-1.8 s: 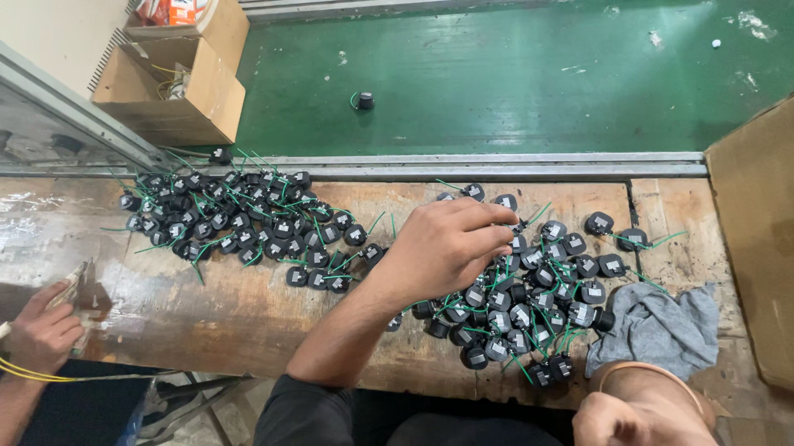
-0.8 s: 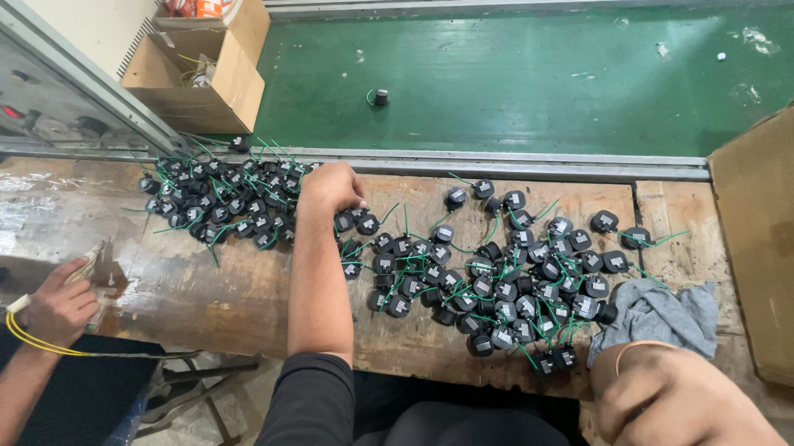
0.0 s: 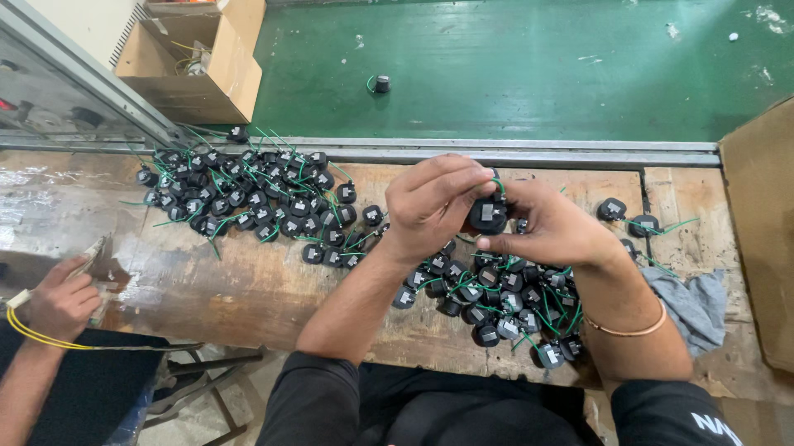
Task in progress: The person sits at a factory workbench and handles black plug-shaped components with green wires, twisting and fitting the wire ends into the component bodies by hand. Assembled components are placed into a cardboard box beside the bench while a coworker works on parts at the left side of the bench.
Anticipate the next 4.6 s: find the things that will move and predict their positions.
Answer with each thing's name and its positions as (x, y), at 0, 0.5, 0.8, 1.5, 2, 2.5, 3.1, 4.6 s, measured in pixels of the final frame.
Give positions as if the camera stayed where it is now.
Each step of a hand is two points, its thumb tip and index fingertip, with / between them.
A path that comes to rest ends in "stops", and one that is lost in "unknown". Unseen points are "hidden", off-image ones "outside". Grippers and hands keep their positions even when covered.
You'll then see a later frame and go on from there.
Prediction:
black plug component with green wire: (488, 216) (497, 207) (564, 167) (569, 173) (571, 179) (529, 187) (544, 185) hidden
black plug component with green wire: hidden hidden hidden (462, 190) (453, 142) (502, 182) (511, 183) hidden
black plug component with green wire: (489, 177) (489, 177) (489, 177) (489, 177) (489, 177) hidden hidden (502, 202)
left hand: (488, 181)/(487, 169) (500, 180)/(481, 176) (475, 175)/(465, 173) (459, 199)/(459, 175) (457, 158)/(449, 141) (493, 178)/(483, 172) (493, 185)/(493, 172) (487, 180)/(500, 158)
right hand: (479, 244)/(466, 202) (491, 226)/(486, 188) (533, 186)/(543, 126) (533, 185)/(535, 153) (528, 205)/(530, 144) (496, 208)/(491, 166) (502, 204)/(504, 168) (487, 227)/(478, 187)

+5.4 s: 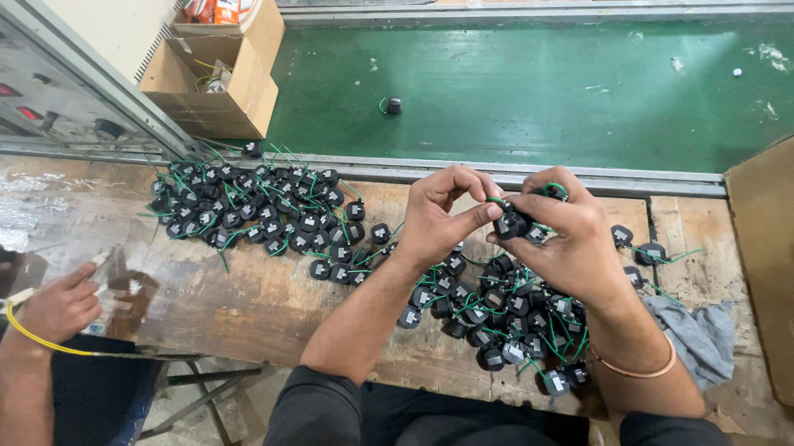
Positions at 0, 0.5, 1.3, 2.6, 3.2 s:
black plug component with green wire: (548, 193) (622, 172) hidden hidden hidden
black plug component with green wire: (511, 223) (621, 220) (613, 213) (562, 217) hidden
black plug component with green wire: hidden hidden (480, 189) (521, 210) (508, 255)
left hand: (498, 209)/(481, 202) (517, 266)/(528, 225) (473, 200)/(489, 177) (485, 200)/(475, 193) (478, 221)/(489, 207)
right hand: (501, 237)/(505, 199) (555, 211)/(598, 206) (550, 206)/(578, 187) (523, 236)/(500, 193) (470, 271)/(476, 227)

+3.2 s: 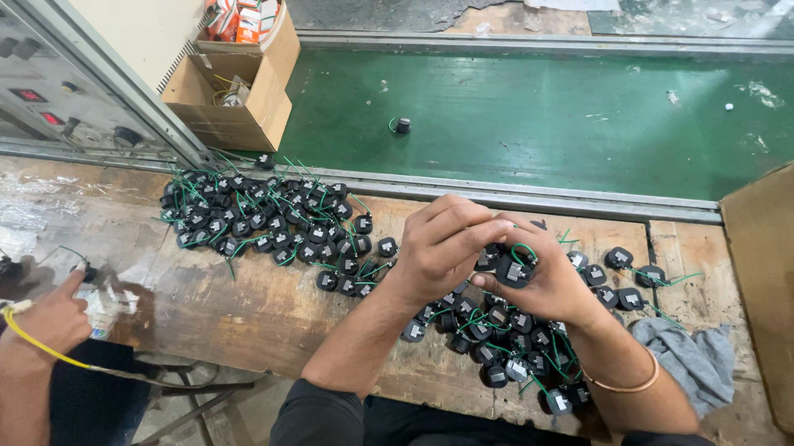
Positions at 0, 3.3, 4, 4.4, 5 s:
black plug component with green wire: hidden (498, 250) (532, 219) (532, 231) (525, 237)
left hand: (487, 236)/(499, 222) (489, 247)/(496, 239) (500, 228)/(509, 214) (474, 210)/(470, 192) (502, 227)/(515, 211)

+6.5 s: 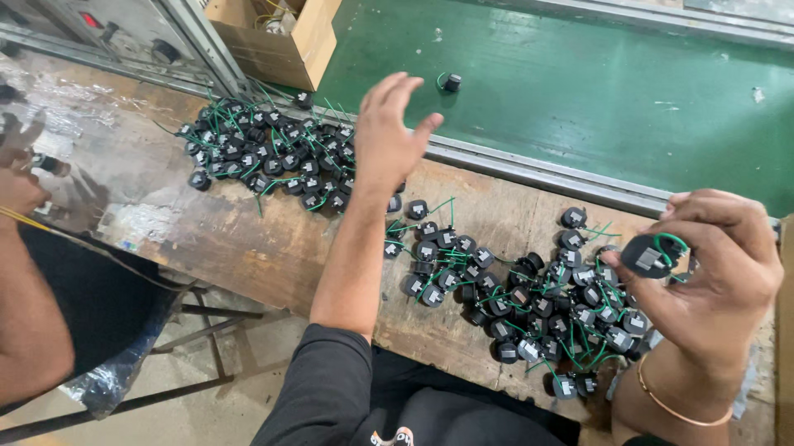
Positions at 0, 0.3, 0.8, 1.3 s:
black plug component with green wire: (648, 256) (660, 262) (674, 305) (503, 396)
bunch of black plug components: (320, 167) (336, 172) (355, 190) (455, 242)
left hand: (435, 118)/(414, 78) (322, 98)/(284, 67) (350, 134)/(345, 114) (480, 202)/(490, 169)
right hand: (606, 247)/(654, 234) (618, 253)/(664, 243) (620, 287)/(680, 270) (492, 401)/(498, 378)

